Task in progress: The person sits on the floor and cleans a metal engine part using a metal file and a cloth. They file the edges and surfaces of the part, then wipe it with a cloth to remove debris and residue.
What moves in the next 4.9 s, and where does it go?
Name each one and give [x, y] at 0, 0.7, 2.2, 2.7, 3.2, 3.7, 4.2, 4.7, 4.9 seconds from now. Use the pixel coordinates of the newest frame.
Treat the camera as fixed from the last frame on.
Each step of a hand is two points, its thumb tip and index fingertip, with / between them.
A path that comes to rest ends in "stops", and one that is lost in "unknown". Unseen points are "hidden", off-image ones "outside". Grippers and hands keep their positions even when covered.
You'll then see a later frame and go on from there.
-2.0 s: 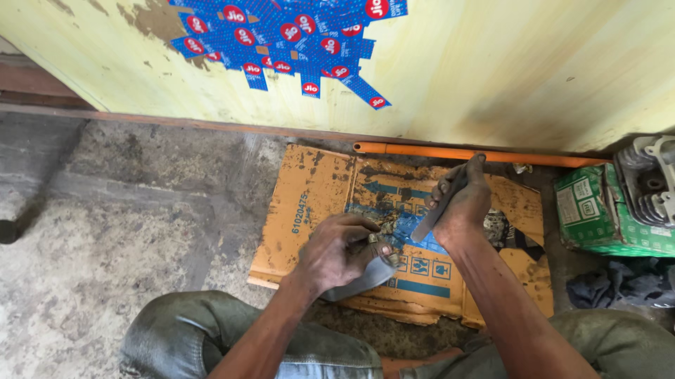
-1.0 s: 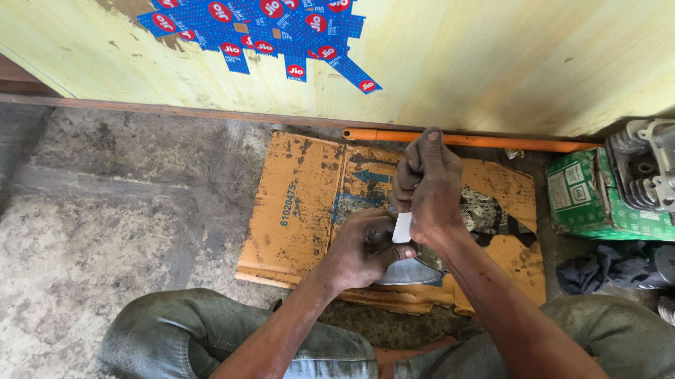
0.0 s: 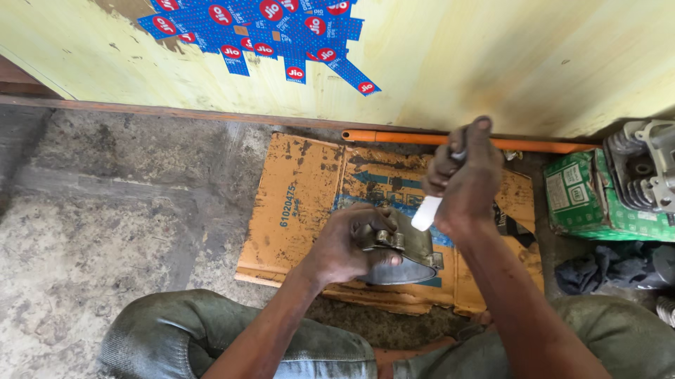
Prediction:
flat serrated metal file blade: [443, 181] [411, 189] [404, 186] [415, 156] [404, 160] [406, 192] [409, 185] [426, 195] [417, 206]
left hand: [398, 265]/[393, 236] [420, 267]/[419, 241] [417, 265]/[407, 245] [416, 266]/[405, 245] [408, 260]/[398, 242] [419, 267]/[411, 242] [420, 255]/[403, 244] [415, 263]/[402, 240] [412, 260]/[400, 234]
right hand: [493, 118]/[459, 155] [406, 140]/[399, 170] [389, 143]/[386, 162] [403, 115]/[402, 133] [395, 117]/[389, 147] [394, 149]/[388, 168] [425, 141]/[407, 143] [435, 166]/[412, 177] [404, 205]/[396, 201]

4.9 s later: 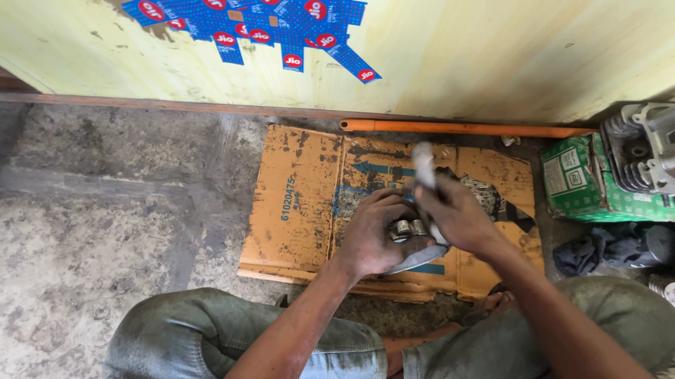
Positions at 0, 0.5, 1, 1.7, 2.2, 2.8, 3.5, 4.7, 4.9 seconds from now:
grey metal engine cover: [408, 244] [411, 236] [407, 234] [399, 237] [406, 235] [386, 282] [379, 275] [415, 284] [415, 286]
flat serrated metal file blade: [430, 193] [450, 161] [444, 173] [437, 175] [488, 176] [424, 175] [402, 169] [385, 187] [379, 191]
left hand: [431, 247]/[417, 221] [440, 244]/[428, 224] [442, 245]/[428, 230] [442, 244]/[431, 232] [446, 254]/[434, 227] [411, 248]/[393, 231] [398, 240]/[386, 220] [395, 243]/[390, 237] [390, 242]/[390, 237]
right hand: [418, 192]/[408, 189] [436, 167]/[434, 142] [429, 203]/[442, 205] [424, 206]/[432, 196] [456, 199]/[451, 201] [400, 203]/[398, 202] [384, 197]/[384, 196] [383, 215]/[382, 211] [381, 221]/[380, 216]

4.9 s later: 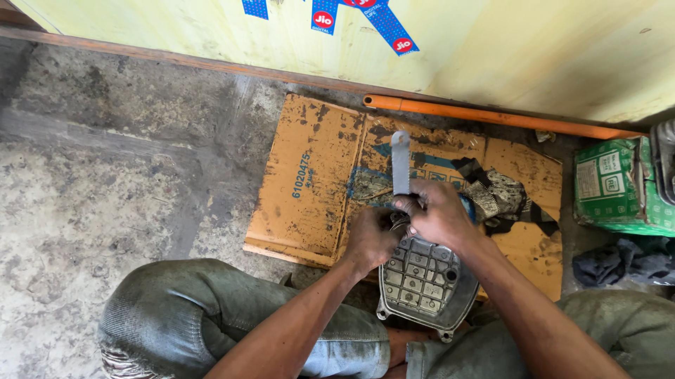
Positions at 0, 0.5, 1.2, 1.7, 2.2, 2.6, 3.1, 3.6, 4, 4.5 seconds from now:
grey metal engine cover: [426, 275] [425, 281] [427, 284] [406, 279] [369, 234] [370, 237] [367, 239] [364, 241] [354, 235] [353, 234]
flat serrated metal file blade: [401, 174] [406, 168] [409, 179] [430, 165] [468, 154] [462, 163] [449, 171] [434, 166] [450, 161] [430, 154]
left hand: [406, 228]/[405, 222] [399, 238]/[406, 223] [395, 243]/[405, 231] [413, 237]/[397, 229] [408, 208]/[406, 186] [425, 228]/[409, 197] [417, 235]/[408, 211] [414, 234]/[406, 223] [413, 239]/[407, 216] [414, 241]/[409, 211]
right hand: [399, 205]/[399, 199] [409, 205]/[403, 201] [412, 209]/[404, 201] [418, 196]/[412, 194] [435, 180]/[432, 177] [431, 188]/[433, 187] [425, 200]/[426, 201] [418, 201]/[416, 200] [425, 189]/[423, 191] [418, 194]/[414, 187]

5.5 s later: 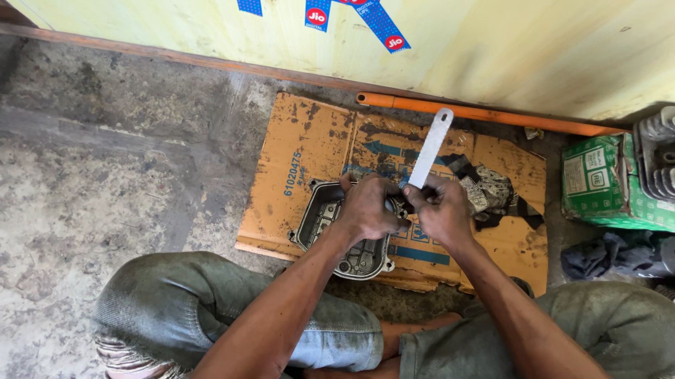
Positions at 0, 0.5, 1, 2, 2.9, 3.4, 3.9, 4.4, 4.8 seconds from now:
flat serrated metal file blade: [428, 154] [436, 158] [424, 152] [432, 159] [421, 161] [432, 163] [440, 167] stops
left hand: [403, 234]/[401, 207] [400, 230]/[400, 206] [400, 230]/[400, 210] [400, 227]/[403, 208] [398, 238]/[401, 215] [400, 241]/[386, 214] [396, 240]/[390, 215] [395, 241]/[389, 218] [394, 240]/[386, 222]
right hand: [408, 193]/[410, 196] [410, 189]/[409, 187] [406, 191]/[404, 191] [407, 194]/[404, 193] [407, 193]/[404, 182] [408, 191]/[405, 189] stops

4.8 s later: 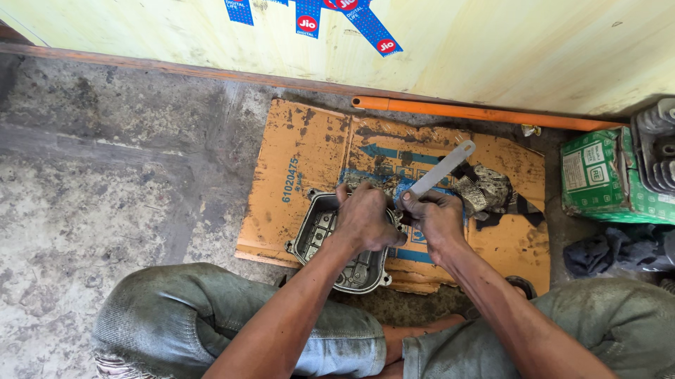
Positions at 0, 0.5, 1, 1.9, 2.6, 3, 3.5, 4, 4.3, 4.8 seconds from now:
flat serrated metal file blade: [437, 174] [438, 173] [430, 169] [427, 167] [430, 170] [434, 172] [434, 169] [429, 168] [422, 168] [418, 208]
left hand: [394, 246]/[386, 228] [393, 243]/[386, 227] [400, 247]/[392, 228] [394, 243]/[383, 232] [397, 240]/[385, 228] [397, 238]/[386, 226] [398, 238]/[390, 229] [396, 234]/[389, 225] [392, 225]/[387, 224] [399, 228]/[387, 221]
right hand: [406, 196]/[402, 197] [403, 199]/[403, 196] [406, 202]/[401, 201] [399, 202]/[395, 200] [400, 205]/[398, 201] [399, 200]/[397, 200] [400, 197]/[400, 197] [398, 201]/[398, 199] [398, 201]/[398, 195] [400, 211]/[405, 208]

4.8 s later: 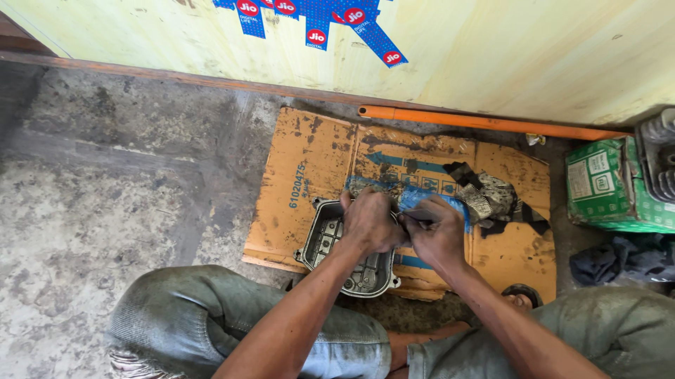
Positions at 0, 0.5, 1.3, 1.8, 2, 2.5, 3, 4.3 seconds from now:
flat serrated metal file blade: [420, 214] [448, 180] [424, 181] [420, 180] [431, 176] [430, 179] [428, 182] [441, 190]
left hand: [401, 233]/[389, 226] [403, 245]/[399, 218] [397, 244]/[392, 231] [397, 247]/[390, 234] [395, 247]/[388, 231] [397, 250]/[392, 232] [398, 249]/[395, 230] [397, 244]/[394, 224]
right hand: [402, 217]/[407, 214] [409, 204]/[410, 196] [402, 207]/[404, 205] stops

